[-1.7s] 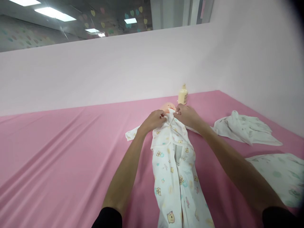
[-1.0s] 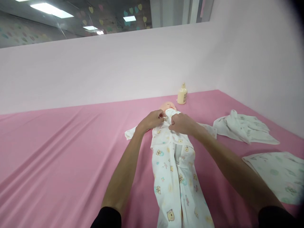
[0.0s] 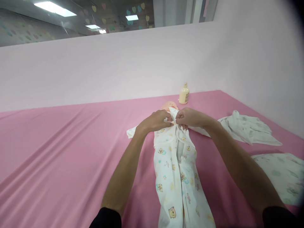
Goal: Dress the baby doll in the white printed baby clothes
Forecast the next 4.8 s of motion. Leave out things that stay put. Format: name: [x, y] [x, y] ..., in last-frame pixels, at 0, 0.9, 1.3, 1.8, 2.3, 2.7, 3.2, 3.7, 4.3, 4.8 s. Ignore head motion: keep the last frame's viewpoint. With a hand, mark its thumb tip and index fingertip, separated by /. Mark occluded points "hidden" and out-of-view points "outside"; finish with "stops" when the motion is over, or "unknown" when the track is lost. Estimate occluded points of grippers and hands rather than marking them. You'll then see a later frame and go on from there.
white baby shirt with bear print: [171, 129] [171, 130] [172, 129] [171, 124] [156, 126] [154, 130] [149, 131] [150, 133] [147, 133] [145, 135]
left hand: [173, 125]/[171, 125] [169, 123]/[171, 128] [171, 122]/[172, 127] [154, 116]/[151, 119] [142, 121]/[141, 119] [152, 118]/[152, 119] [148, 114]/[147, 117] [149, 118]/[148, 118] [141, 123]/[139, 123] [143, 124]/[143, 125]
right hand: [178, 124]/[180, 126] [179, 126]/[177, 128] [177, 123]/[177, 125] [188, 114]/[190, 114] [217, 117]/[219, 119] [171, 115]/[170, 117] [155, 128]/[152, 119] [156, 128]/[151, 117] [157, 124]/[152, 113] [159, 120]/[155, 111]

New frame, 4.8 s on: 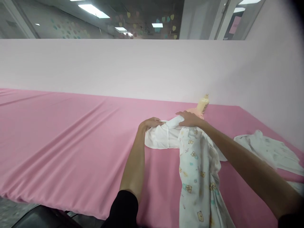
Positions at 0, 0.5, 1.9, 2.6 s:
right hand: [180, 124]/[176, 114] [174, 127]/[168, 121] [170, 126]/[166, 121] [167, 127]/[164, 126]

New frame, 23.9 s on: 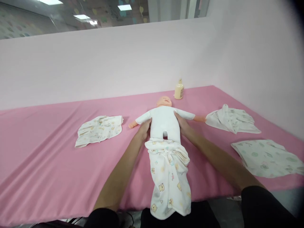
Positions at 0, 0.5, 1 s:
right hand: [176, 109]/[170, 115] [187, 144]/[184, 139] [183, 171]/[183, 151]

